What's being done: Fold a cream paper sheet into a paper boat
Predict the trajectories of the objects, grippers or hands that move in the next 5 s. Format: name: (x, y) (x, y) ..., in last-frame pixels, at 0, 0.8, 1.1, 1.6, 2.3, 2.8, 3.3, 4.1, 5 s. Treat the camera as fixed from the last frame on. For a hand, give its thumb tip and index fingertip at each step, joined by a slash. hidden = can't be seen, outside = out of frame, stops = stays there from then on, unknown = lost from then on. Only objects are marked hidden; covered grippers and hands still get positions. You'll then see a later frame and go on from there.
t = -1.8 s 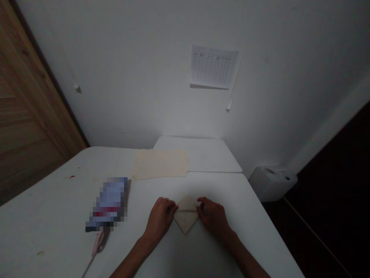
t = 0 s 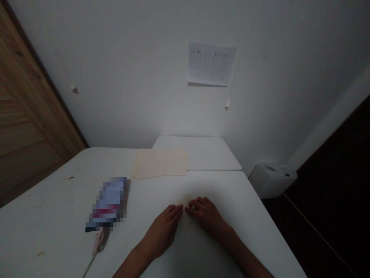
folded cream paper: (186, 213) (190, 213) (191, 213) (190, 212) (189, 212) (190, 212) (188, 212) (187, 212) (187, 202)
left hand: (174, 224)/(187, 212) (186, 216)/(191, 206) (186, 217)/(191, 206) (186, 207)/(187, 210) (185, 205)/(189, 196) (186, 205)/(189, 195) (176, 204)/(179, 196) (179, 207)/(179, 203) (180, 197)/(181, 199)
right hand: (193, 214)/(185, 211) (205, 213)/(195, 210) (210, 215)/(200, 210) (208, 213)/(201, 209) (194, 206)/(191, 202) (198, 209)/(195, 205) (202, 213)/(199, 209) (197, 207)/(197, 203) (197, 198)/(196, 195)

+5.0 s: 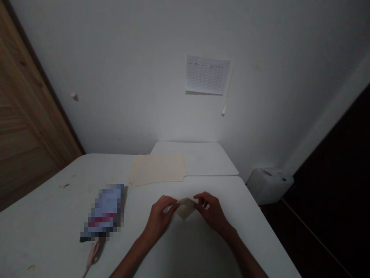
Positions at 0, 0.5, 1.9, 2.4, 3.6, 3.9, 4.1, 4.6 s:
folded cream paper: (185, 208) (186, 209) (187, 210) (185, 209) (185, 215) (187, 216) stops
left hand: (178, 204)/(179, 206) (171, 211)/(179, 209) (179, 220)/(183, 202) (173, 215)/(172, 205) (174, 207)/(178, 209) (182, 229)/(187, 204) (184, 229)/(189, 212) (184, 229)/(188, 220)
right hand: (195, 205)/(194, 201) (198, 210)/(194, 211) (198, 212)/(194, 208) (200, 208)/(199, 208) (199, 207)/(196, 209) (198, 208)/(196, 210) (200, 209)/(194, 209) (200, 213)/(192, 212)

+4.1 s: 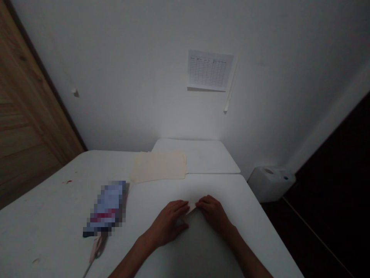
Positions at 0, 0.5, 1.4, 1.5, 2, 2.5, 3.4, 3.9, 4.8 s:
left hand: (185, 226)/(191, 209) (185, 226)/(189, 217) (186, 226)/(190, 219) (186, 225)/(190, 219) (187, 224)/(191, 220) (186, 224)/(191, 220) (186, 224)/(190, 220) stops
right hand: (201, 206)/(195, 207) (202, 210)/(193, 209) (198, 211)/(195, 212) (198, 211)/(195, 212) (195, 208)/(193, 208) (195, 211)/(187, 207) (207, 212)/(201, 205) (203, 208)/(199, 206) (190, 218)/(188, 206)

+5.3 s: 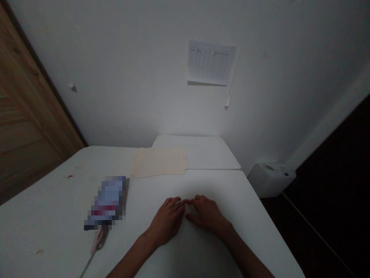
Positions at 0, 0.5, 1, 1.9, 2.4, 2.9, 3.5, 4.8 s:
left hand: (180, 216)/(188, 210) (173, 217)/(184, 205) (165, 220)/(176, 206) (177, 226)/(188, 209) (178, 226)/(183, 206) (183, 212)/(183, 206) (182, 211)/(184, 202) (182, 200)/(181, 195)
right hand: (188, 215)/(186, 202) (189, 216)/(187, 202) (189, 217)/(187, 202) (188, 216)/(187, 202) (192, 212)/(191, 202) (200, 209)/(199, 201) (200, 209)/(199, 201) (195, 200)/(197, 199)

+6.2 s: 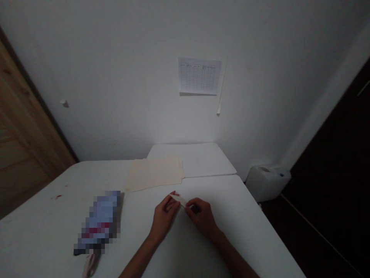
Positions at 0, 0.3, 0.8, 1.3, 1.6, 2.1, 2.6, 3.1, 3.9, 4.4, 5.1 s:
folded cream paper: (181, 201) (181, 201) (182, 202) (184, 209) (183, 214) (182, 217) (185, 212) stops
left hand: (180, 202)/(177, 192) (179, 202)/(176, 192) (180, 202)/(175, 191) (180, 207)/(180, 194) (180, 206)/(183, 199) (179, 205)/(183, 202) (181, 211)/(184, 199) (178, 209)/(183, 203) (175, 216)/(185, 210) (174, 218)/(185, 216) (184, 227)/(188, 232)
right hand: (187, 209)/(187, 208) (187, 209)/(187, 207) (187, 206)/(187, 201) (189, 207)/(185, 199) (187, 210)/(184, 206) (186, 211)/(183, 210) (190, 206)/(186, 205) (192, 206)/(188, 204) (194, 212)/(185, 210) (197, 217)/(185, 217) (195, 220)/(186, 221)

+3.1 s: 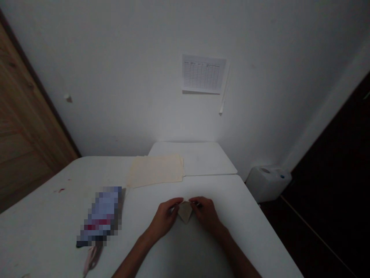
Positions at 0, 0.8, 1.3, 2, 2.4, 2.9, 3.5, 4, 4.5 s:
left hand: (178, 206)/(183, 200) (175, 213)/(185, 207) (174, 215)/(185, 213) (184, 225)/(188, 230) (181, 227)/(187, 231) (182, 227)/(185, 234) (183, 228)/(187, 234) (182, 228)/(186, 226) (184, 227)/(189, 229)
right hand: (192, 204)/(189, 202) (194, 210)/(186, 207) (197, 215)/(185, 215) (195, 217)/(186, 218) (192, 212)/(186, 210) (191, 211)/(186, 204) (192, 212)/(188, 210) (197, 218)/(194, 217) (191, 211)/(192, 215)

